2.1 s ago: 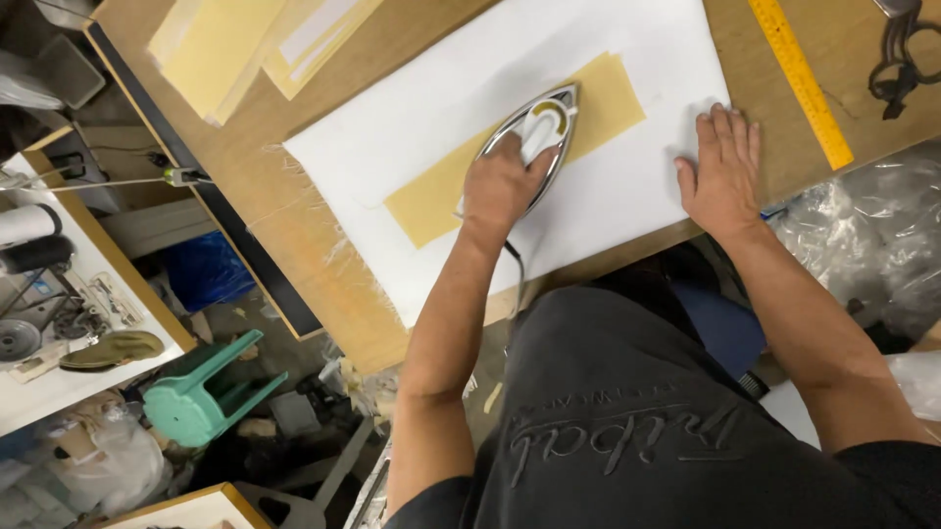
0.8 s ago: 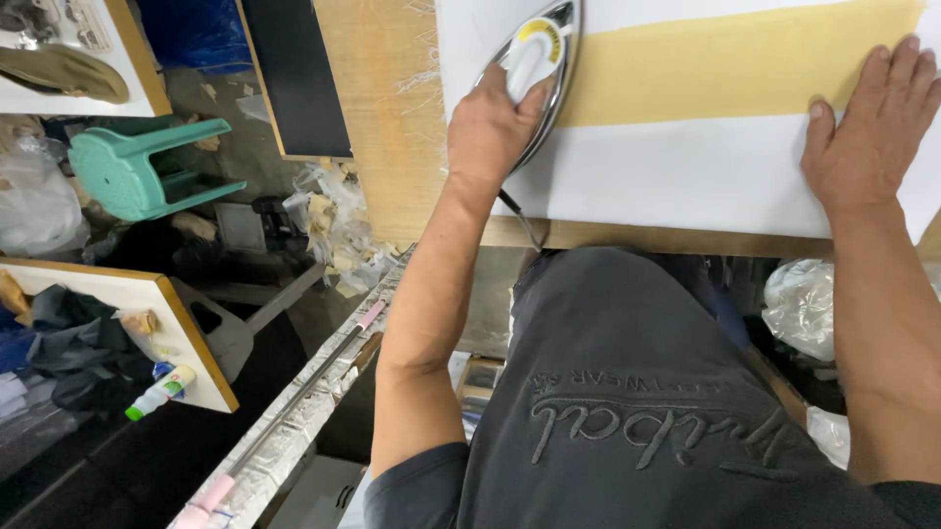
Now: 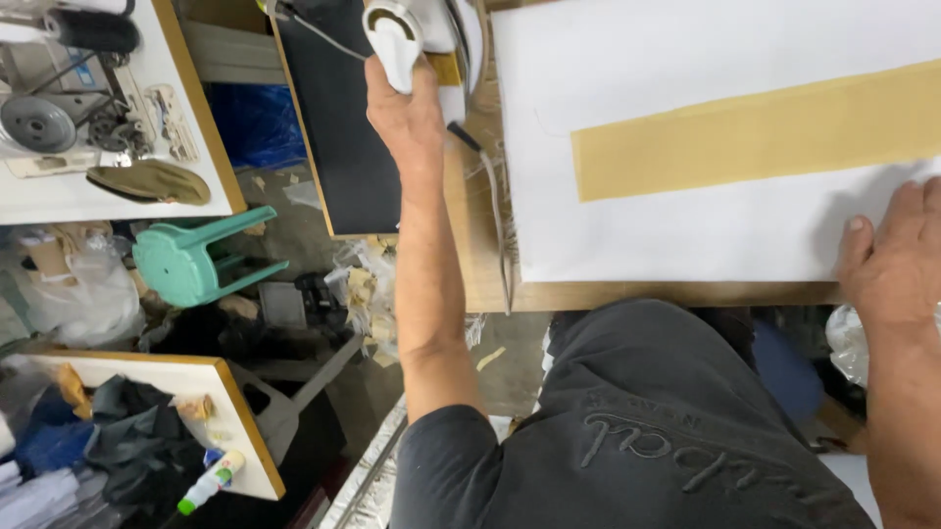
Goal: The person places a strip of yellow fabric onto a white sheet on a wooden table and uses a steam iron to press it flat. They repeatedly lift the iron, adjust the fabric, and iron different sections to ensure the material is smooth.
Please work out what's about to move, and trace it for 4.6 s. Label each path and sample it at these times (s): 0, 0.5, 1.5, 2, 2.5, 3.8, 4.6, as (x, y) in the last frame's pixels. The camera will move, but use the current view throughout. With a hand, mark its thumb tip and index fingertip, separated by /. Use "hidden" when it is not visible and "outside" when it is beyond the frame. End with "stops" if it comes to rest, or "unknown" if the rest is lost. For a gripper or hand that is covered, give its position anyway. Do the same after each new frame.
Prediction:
white and chrome iron: (419, 44) (409, 99) (396, 121) stops
yellow fabric strip: hidden hidden hidden outside outside (762, 188) (731, 132)
left hand: (417, 67)/(408, 75) (425, 137)/(405, 132) (608, 137)/(609, 84) (709, 186)/(706, 171) (776, 115)/(779, 93) (580, 201)/(575, 199) (473, 192)/(449, 190)
right hand: (859, 220)/(913, 182) (736, 239)/(741, 206) (571, 400)/(586, 407) unknown

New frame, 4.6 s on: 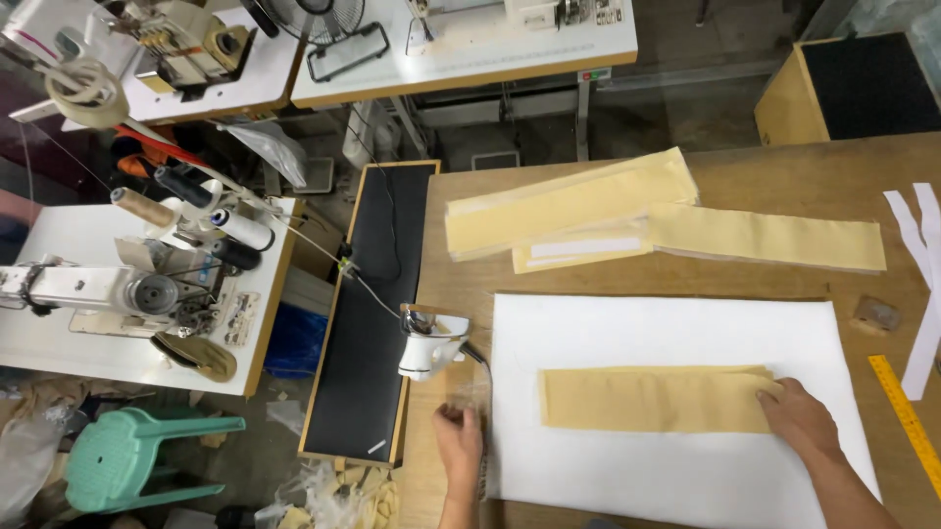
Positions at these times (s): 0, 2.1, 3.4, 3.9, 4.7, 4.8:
white and chrome iron: (432, 341) (626, 406) (582, 413) (544, 441) (550, 441) (556, 435)
yellow fabric strip: (659, 401) (706, 407) (675, 419) (657, 443) (664, 458) (673, 443)
left hand: (468, 407)/(447, 406) (648, 420)/(609, 416) (604, 422)/(573, 431) (564, 459)/(532, 465) (563, 467)/(527, 448) (566, 460)/(536, 458)
right hand: (763, 392)/(778, 389) (791, 394)/(787, 392) (796, 477)/(793, 478) outside (795, 509)/(781, 502) (807, 467)/(828, 490)

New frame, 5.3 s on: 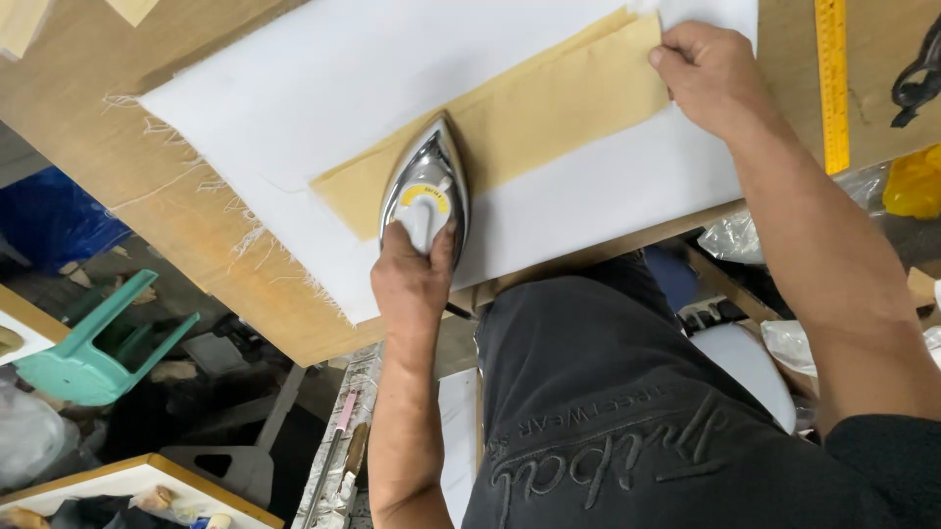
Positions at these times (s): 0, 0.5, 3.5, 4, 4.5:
white and chrome iron: (426, 198) (546, 125) (350, 230) (257, 274) outside
yellow fabric strip: (500, 129) (484, 134) (472, 147) stops
left hand: (449, 229)/(411, 242) (583, 157)/(533, 163) (375, 240)/(351, 247) (272, 283)/(251, 284) (14, 286)/(40, 280)
right hand: (659, 55)/(657, 66) (680, 59)/(659, 65) unknown

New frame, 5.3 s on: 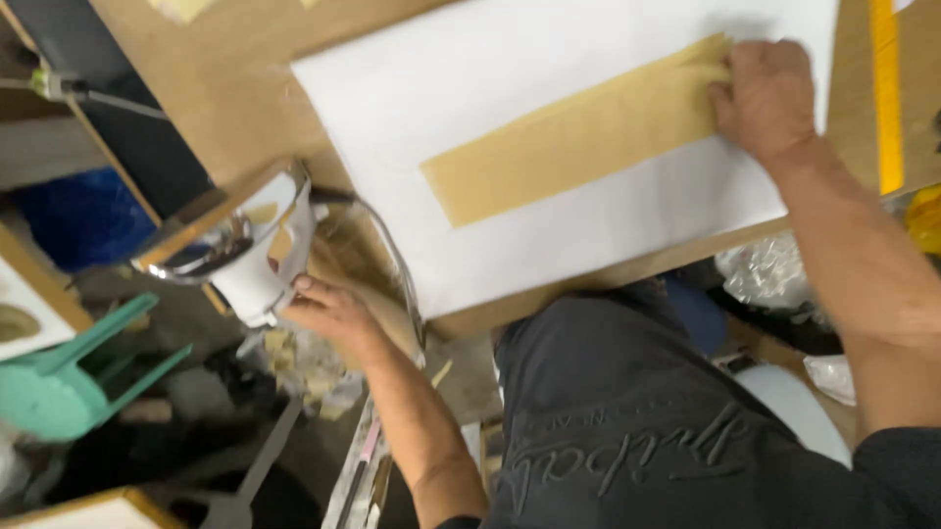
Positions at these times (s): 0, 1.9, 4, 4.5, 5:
yellow fabric strip: (581, 135) (614, 142) (581, 147) (581, 147) hidden
yellow fabric strip: hidden hidden (771, 173) (611, 159) (600, 146)
left hand: (301, 283)/(276, 283) (456, 212)/(455, 220) (758, 205)/(756, 194) (468, 237)/(470, 239) (452, 204)/(447, 210)

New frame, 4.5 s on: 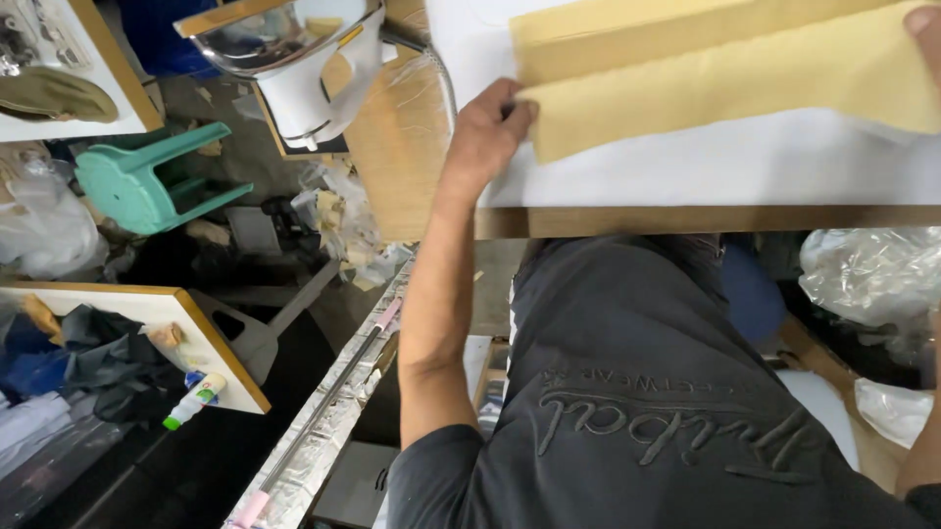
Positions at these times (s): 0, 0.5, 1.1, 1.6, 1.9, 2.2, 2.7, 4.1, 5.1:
white and chrome iron: (297, 62) (297, 62) (297, 62) (297, 62) (297, 62) (297, 62) (293, 60) (784, 31) (860, 43)
yellow fabric strip: (735, 81) (729, 56) (721, 49) (709, 56) (702, 60) (689, 69) (728, 50) stops
left hand: (534, 108)/(535, 114) (528, 70)/(520, 77) (530, 59)/(519, 73) (479, 93)/(468, 94) (548, 143)/(545, 107) (533, 148)/(530, 112) (363, 107)/(314, 89) (748, 87)/(681, 69) (784, 91)/(707, 83)

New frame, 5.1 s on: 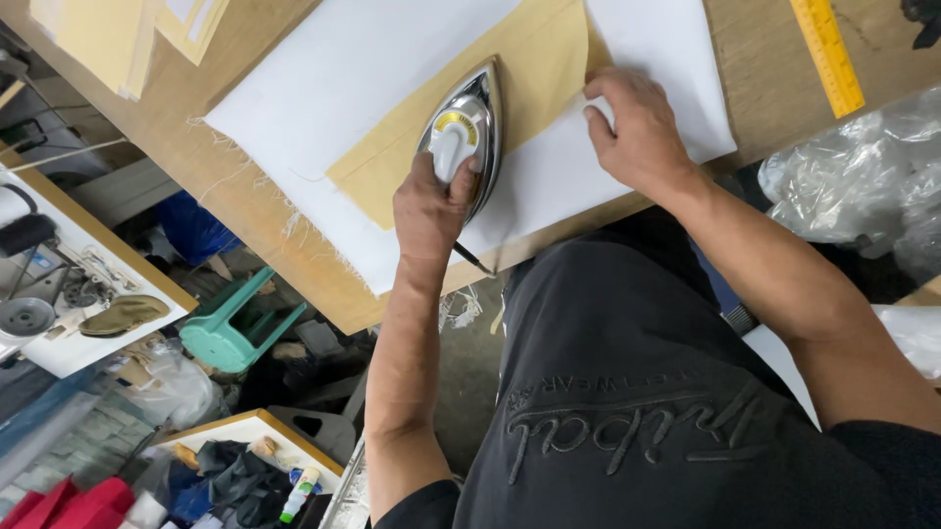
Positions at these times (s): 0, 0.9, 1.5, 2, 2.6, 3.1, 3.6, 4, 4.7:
white and chrome iron: (460, 144) (572, 66) (527, 109) (422, 175) (340, 223) (400, 169) (526, 77) (502, 99) (332, 211)
left hand: (475, 166)/(439, 174) (607, 82)/(570, 91) (562, 116)/(529, 121) (431, 182)/(430, 191) (337, 234)/(344, 241) (421, 188)/(402, 183) (569, 78)/(531, 82) (539, 94)/(508, 95) (334, 230)/(327, 228)
right hand: (593, 112)/(588, 92) (705, 91)/(694, 72) (681, 78)/(671, 63) (543, 100)/(547, 34) (532, 94)/(540, 32) (590, 77)/(597, 15) (676, 122)/(692, 71) (640, 125)/(656, 76) (574, 130)/(588, 79)

